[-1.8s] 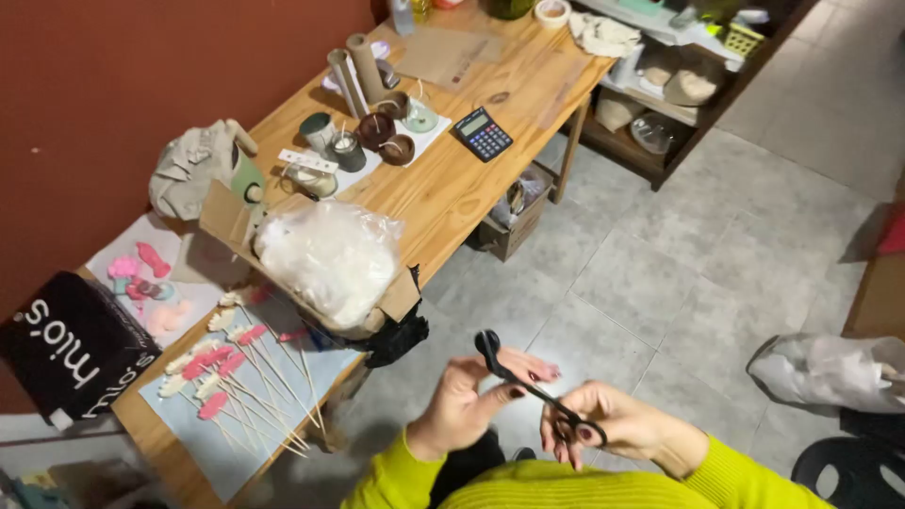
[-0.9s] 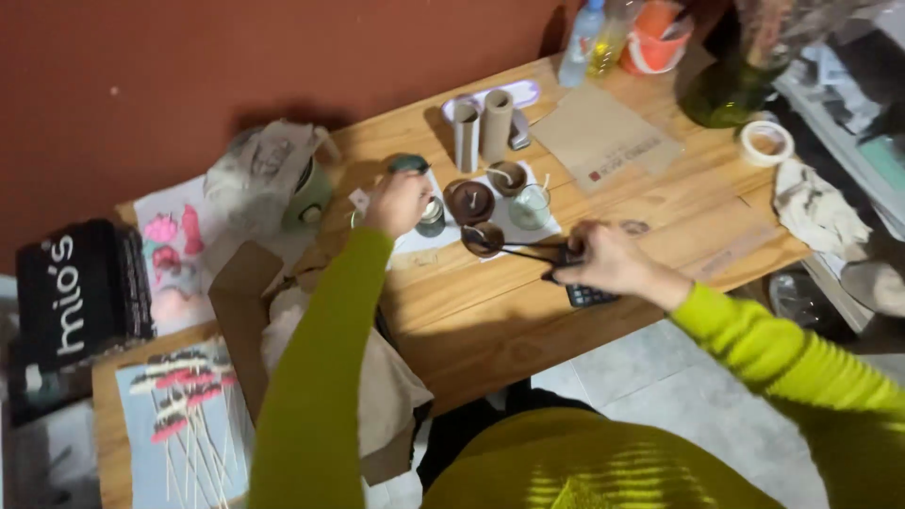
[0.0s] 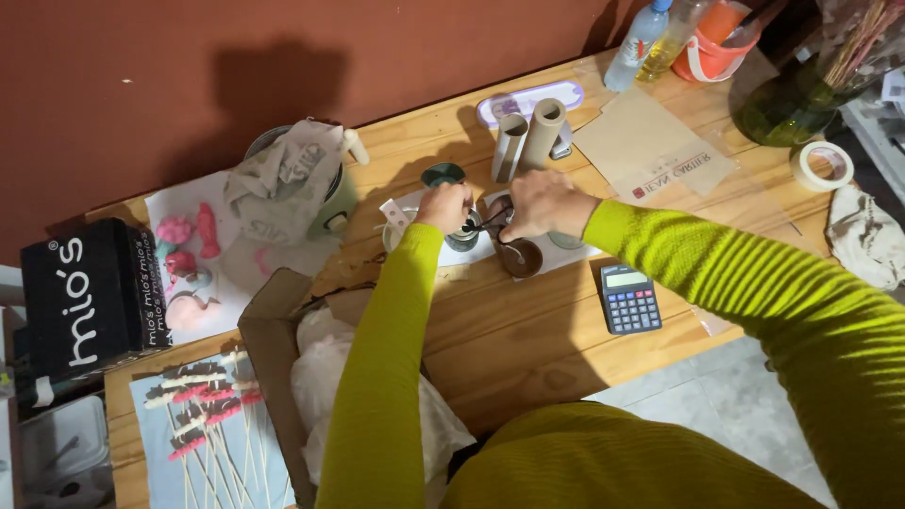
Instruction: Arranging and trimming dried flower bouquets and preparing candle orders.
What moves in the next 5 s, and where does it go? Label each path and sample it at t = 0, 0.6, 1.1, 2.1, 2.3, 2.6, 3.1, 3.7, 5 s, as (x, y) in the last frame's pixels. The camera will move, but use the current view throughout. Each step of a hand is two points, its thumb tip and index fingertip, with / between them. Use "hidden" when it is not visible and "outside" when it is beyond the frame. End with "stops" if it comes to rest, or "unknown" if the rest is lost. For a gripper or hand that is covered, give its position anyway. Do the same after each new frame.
black wick trimmer scissors: (489, 222) (481, 218) (483, 218) (524, 215) (577, 209) (597, 248) (579, 290) (571, 301) (469, 244)
white perforated wick holder strip: (394, 216) (394, 216) (394, 216) (394, 216) (394, 216) (394, 216) (394, 216) (393, 224) (487, 307)
left hand: (464, 208)/(469, 205) (462, 208)/(468, 205) (460, 208)/(467, 207) (457, 196)/(462, 194) (467, 248)/(468, 240) (405, 203)/(389, 193) (438, 258)/(408, 252) (428, 252)/(418, 252) (387, 230)/(389, 228)
right hand: (506, 242)/(535, 212) (495, 239)/(520, 209) (497, 239)/(524, 210) (551, 233)/(580, 216) (604, 231)/(632, 213) (641, 275)/(657, 262) (621, 308)/(632, 304) (613, 314)/(627, 311) (498, 259)/(515, 235)

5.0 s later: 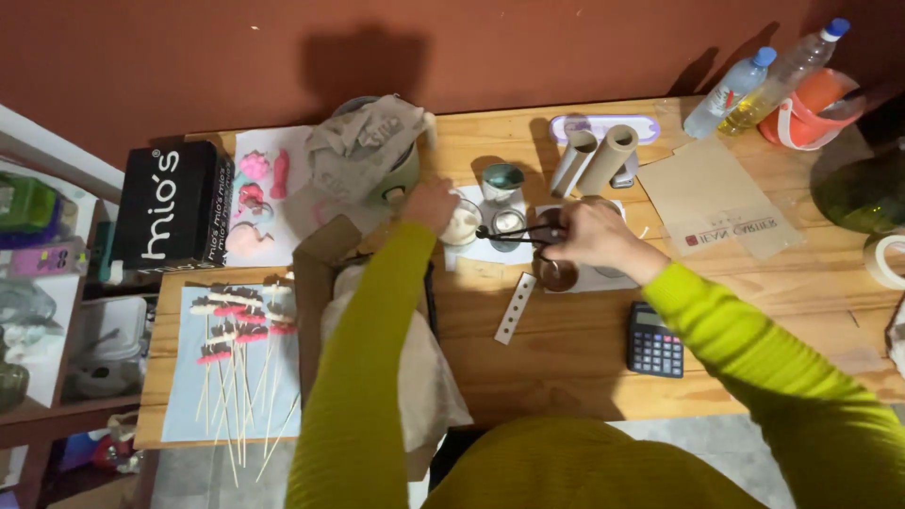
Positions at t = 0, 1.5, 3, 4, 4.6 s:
black wick trimmer scissors: (523, 233) (486, 215) (575, 391) (560, 387) (560, 387)
left hand: (448, 205)/(450, 204) (451, 209)/(453, 206) (527, 328)/(502, 310) (483, 331)/(479, 320) (501, 328)/(501, 320)
right hand: (548, 253)/(570, 235) (504, 235)/(533, 224) (607, 405)/(609, 386) (525, 305)/(528, 312) (523, 327)/(525, 328)

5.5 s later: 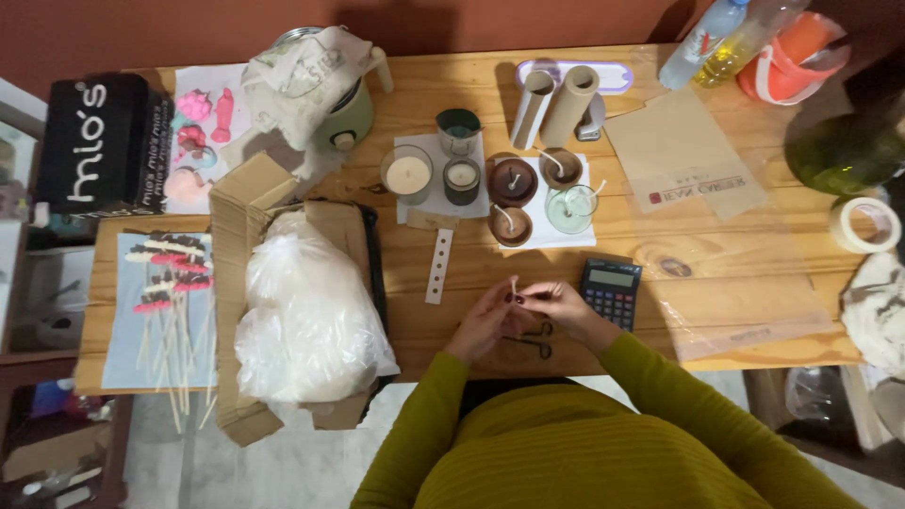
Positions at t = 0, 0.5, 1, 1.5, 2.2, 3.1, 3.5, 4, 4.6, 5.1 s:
black mio's shoebox lid: (92, 141) (92, 141) (92, 141) (92, 141) (92, 141) (79, 119) (118, 146) (143, 156) stops
bunch of white wick trimmings: (513, 288) (517, 256) (417, 243) (114, 337) (163, 235) (158, 156) hidden hidden hidden hidden
left hand: (508, 302)/(514, 277) (496, 385)/(504, 376) (253, 501)/(266, 463) outside (14, 286)/outside (28, 197)/(13, 164) (72, 219)/(61, 184) (59, 236)/(44, 194) (5, 452)/outside outside
right hand: (522, 302)/(517, 299) (533, 250)/(525, 242) (432, 241)/(425, 236) (122, 325)/(116, 321) (160, 217)/(162, 214) (157, 160)/(167, 166) (196, 222)/(199, 216) (120, 366)/(120, 355) outside outside

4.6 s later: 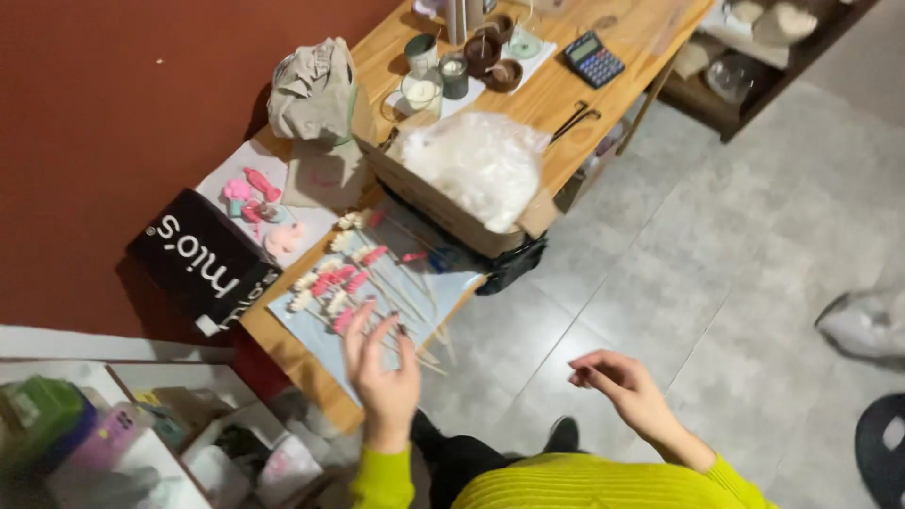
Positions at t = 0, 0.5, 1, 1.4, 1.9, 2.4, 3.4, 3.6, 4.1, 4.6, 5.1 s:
left hand: (400, 333)/(393, 316) (647, 282)/(652, 278) (676, 166)/(675, 164) (630, 108)/(633, 105) (610, 126)/(609, 139) (581, 141)/(583, 148) (578, 144)/(579, 149) (579, 140)/(580, 146) (580, 137)/(582, 145) (580, 139)/(583, 145) (563, 143)/(563, 145)
right hand: (589, 371)/(573, 367) (691, 266)/(673, 265) (692, 119)/(677, 119) (615, 75)/(605, 81) (510, 98)/(510, 56) (506, 85)/(509, 50) (523, 51)/(533, 20) (519, 54)/(515, 32) (521, 38)/(519, 36) (517, 51)/(515, 44) (577, 118)/(570, 118)

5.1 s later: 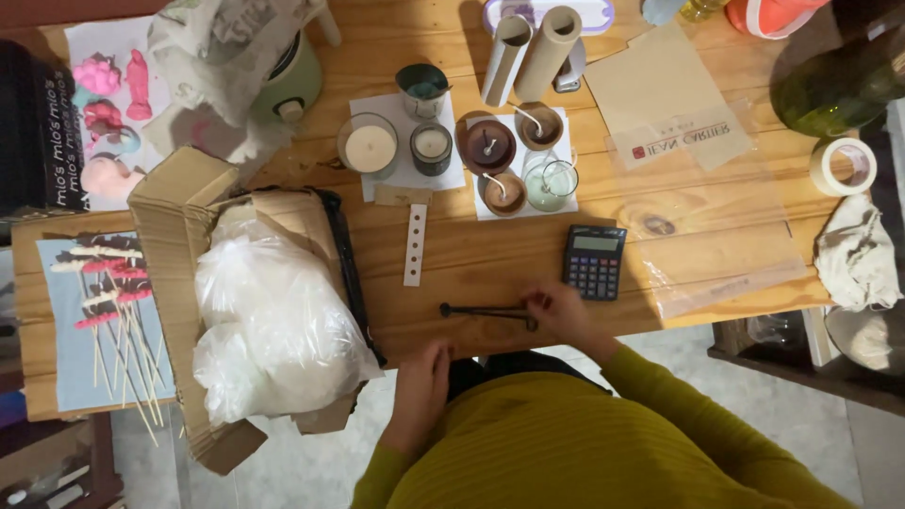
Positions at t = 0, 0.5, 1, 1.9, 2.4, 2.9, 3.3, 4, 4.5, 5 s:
white perforated wick holder strip: (414, 245) (427, 237) (521, 178) (538, 144) (547, 148) (555, 150) (561, 149) (552, 171) stops
left hand: (445, 352)/(449, 347) (432, 255)/(415, 238) (523, 205)/(510, 184) (517, 151)/(521, 147) (530, 156)/(533, 152) (544, 165)/(546, 147) (554, 163)/(554, 153) (555, 157)/(552, 155) (555, 154)/(554, 150) (483, 342)/(487, 336)
right hand: (531, 303)/(526, 296) (542, 330)/(537, 324) (571, 156)/(571, 154) (555, 165)/(557, 155) (554, 168)/(555, 163) (555, 166)/(554, 156) (564, 155)/(558, 168) (562, 171)/(581, 159) (575, 166)/(595, 156) (526, 334)/(526, 321)

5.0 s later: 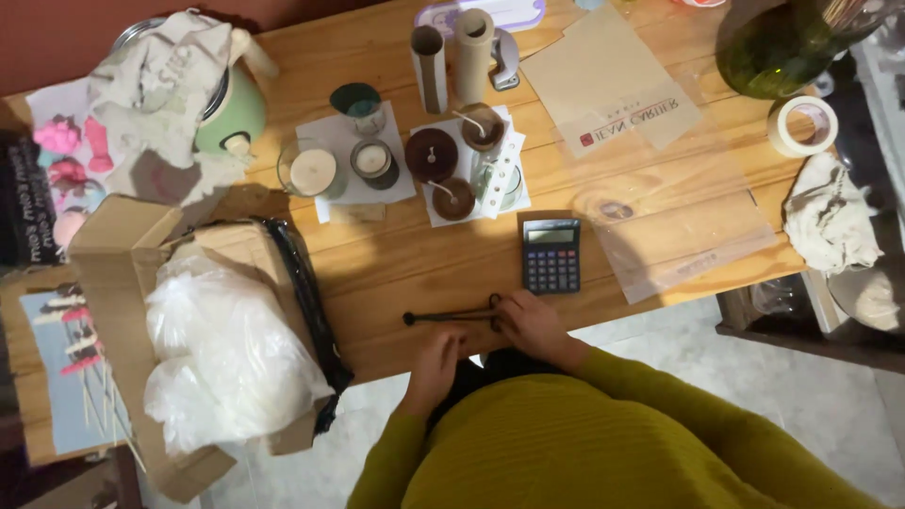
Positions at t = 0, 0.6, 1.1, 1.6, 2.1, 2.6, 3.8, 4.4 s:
black wick trimmer scissors: (457, 315) (425, 310) (426, 312) (426, 312) (426, 312) (426, 312) hidden hidden
dark pocket calculator: (550, 254) (550, 254) (568, 264) (516, 268) (496, 283) (472, 267) stops
left hand: (456, 339)/(461, 334) (420, 435)/(423, 426) (407, 423)/(418, 415) (431, 413)/(439, 408) (463, 431)/(470, 427) (431, 480)/(440, 470) outside outside
right hand: (500, 328)/(499, 316) (439, 344)/(452, 340) (528, 302)/(583, 284) (505, 326)/(559, 292) (498, 378)/(540, 336) (556, 442)/(563, 414) (181, 406)/(196, 387) (222, 349)/(234, 350)

